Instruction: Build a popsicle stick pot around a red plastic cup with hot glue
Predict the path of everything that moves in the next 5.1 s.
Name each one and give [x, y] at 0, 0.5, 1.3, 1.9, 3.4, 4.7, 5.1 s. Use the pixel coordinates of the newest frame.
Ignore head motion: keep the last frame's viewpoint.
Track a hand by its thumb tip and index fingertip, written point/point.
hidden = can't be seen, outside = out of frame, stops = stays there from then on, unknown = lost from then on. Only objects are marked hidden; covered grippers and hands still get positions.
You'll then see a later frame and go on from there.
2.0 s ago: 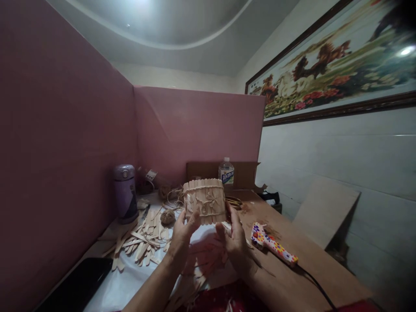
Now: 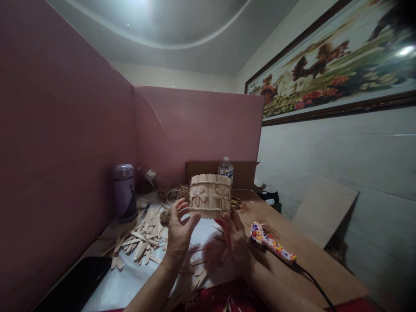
popsicle stick pot with red cup inside: [210, 196] [210, 199] [201, 198] [211, 198] [216, 194] [214, 197] [210, 200]
left hand: [198, 211]/[186, 201] [202, 213]/[194, 202] [176, 204]/[197, 196] [192, 211]/[190, 211] [194, 208]/[190, 197] [203, 215]/[194, 198] [195, 210]/[197, 204]
right hand: [225, 213]/[224, 198] [216, 219]/[230, 199] [215, 231]/[226, 199] [219, 220]/[235, 197] [234, 204]/[218, 198] [229, 207]/[219, 199] [231, 206]/[212, 205]

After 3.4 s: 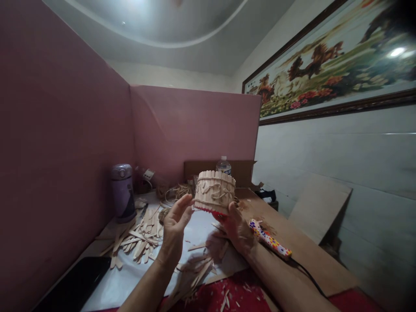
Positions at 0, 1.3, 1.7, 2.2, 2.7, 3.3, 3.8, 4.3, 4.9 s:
popsicle stick pot with red cup inside: [214, 192] [212, 195] [208, 198] [199, 199] [207, 198] [211, 194] [207, 196] [197, 195] [203, 199]
left hand: [193, 206]/[188, 196] [202, 213]/[193, 196] [194, 208]/[196, 203] [198, 210]/[183, 199] [206, 217]/[190, 199] [195, 208]/[186, 197] [190, 205]/[192, 202] [188, 204]/[185, 197] [204, 215]/[186, 199]
right hand: [232, 201]/[217, 196] [227, 205]/[217, 197] [229, 204]/[210, 203] [218, 207]/[215, 206] [219, 209]/[211, 202] [229, 203]/[214, 204] [226, 206]/[212, 204] [216, 209]/[216, 206] [214, 214]/[207, 206]

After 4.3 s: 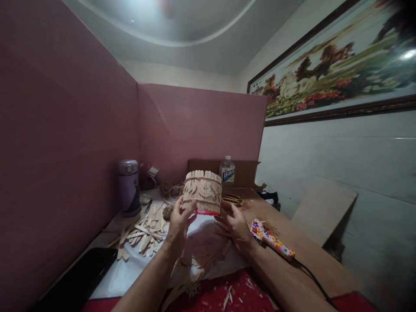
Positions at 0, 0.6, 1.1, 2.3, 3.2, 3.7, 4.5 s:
popsicle stick pot with red cup inside: [202, 192] [208, 197] [214, 192] [208, 196] [216, 191] [219, 187] [200, 213]
left hand: [194, 200]/[189, 194] [208, 212]/[191, 196] [197, 203]/[187, 193] [209, 215]/[189, 196] [205, 210]/[193, 193] [186, 198]/[191, 191] [175, 198]/[183, 204]
right hand: [220, 207]/[220, 204] [218, 211]/[211, 204] [232, 206]/[220, 199] [218, 210]/[212, 209] [232, 203]/[219, 203] [235, 197]/[222, 198] [215, 227]/[213, 207]

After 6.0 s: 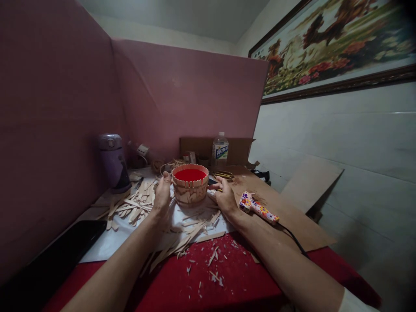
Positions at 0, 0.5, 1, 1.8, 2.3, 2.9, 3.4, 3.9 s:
left hand: [169, 171]/[176, 179] [175, 174]/[178, 179] [171, 175]/[177, 183] [186, 185]/[181, 172] [185, 182]/[180, 172] [185, 187]/[181, 171] [185, 186]/[181, 171] [181, 180]/[181, 171]
right hand: [214, 193]/[213, 176] [208, 196]/[209, 174] [209, 195]/[207, 178] [208, 190]/[201, 182] [205, 185]/[201, 182] [205, 184]/[201, 180] [206, 183]/[201, 178] [210, 180]/[203, 172]

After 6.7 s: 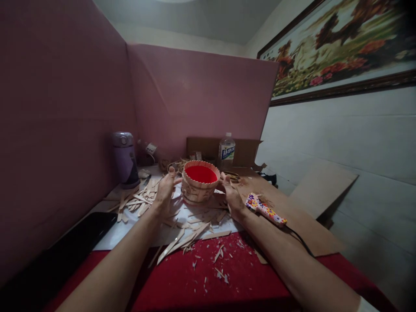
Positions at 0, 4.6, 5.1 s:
popsicle stick pot with red cup inside: [200, 182] [155, 163] [160, 161]
right hand: [226, 175]/[216, 173] [153, 169]/[153, 168] [152, 167]/[156, 167]

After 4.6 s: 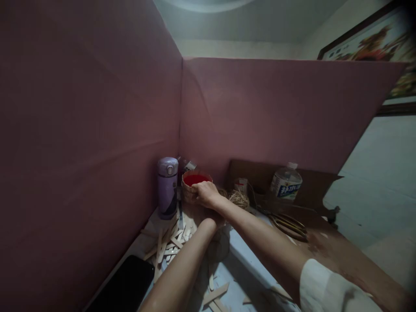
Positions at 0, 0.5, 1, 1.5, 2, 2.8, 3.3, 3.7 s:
small clear plastic container: [242, 187] [242, 187] [242, 187] [242, 181] [243, 172] [271, 264] [285, 278] [279, 276]
right hand: [193, 197]/[193, 194] [193, 195]/[196, 193] [211, 178]/[213, 178] [242, 176]/[244, 173] [253, 169]/[250, 170] [315, 298]/[306, 258] [283, 303]/[281, 257] [277, 291]/[286, 256]

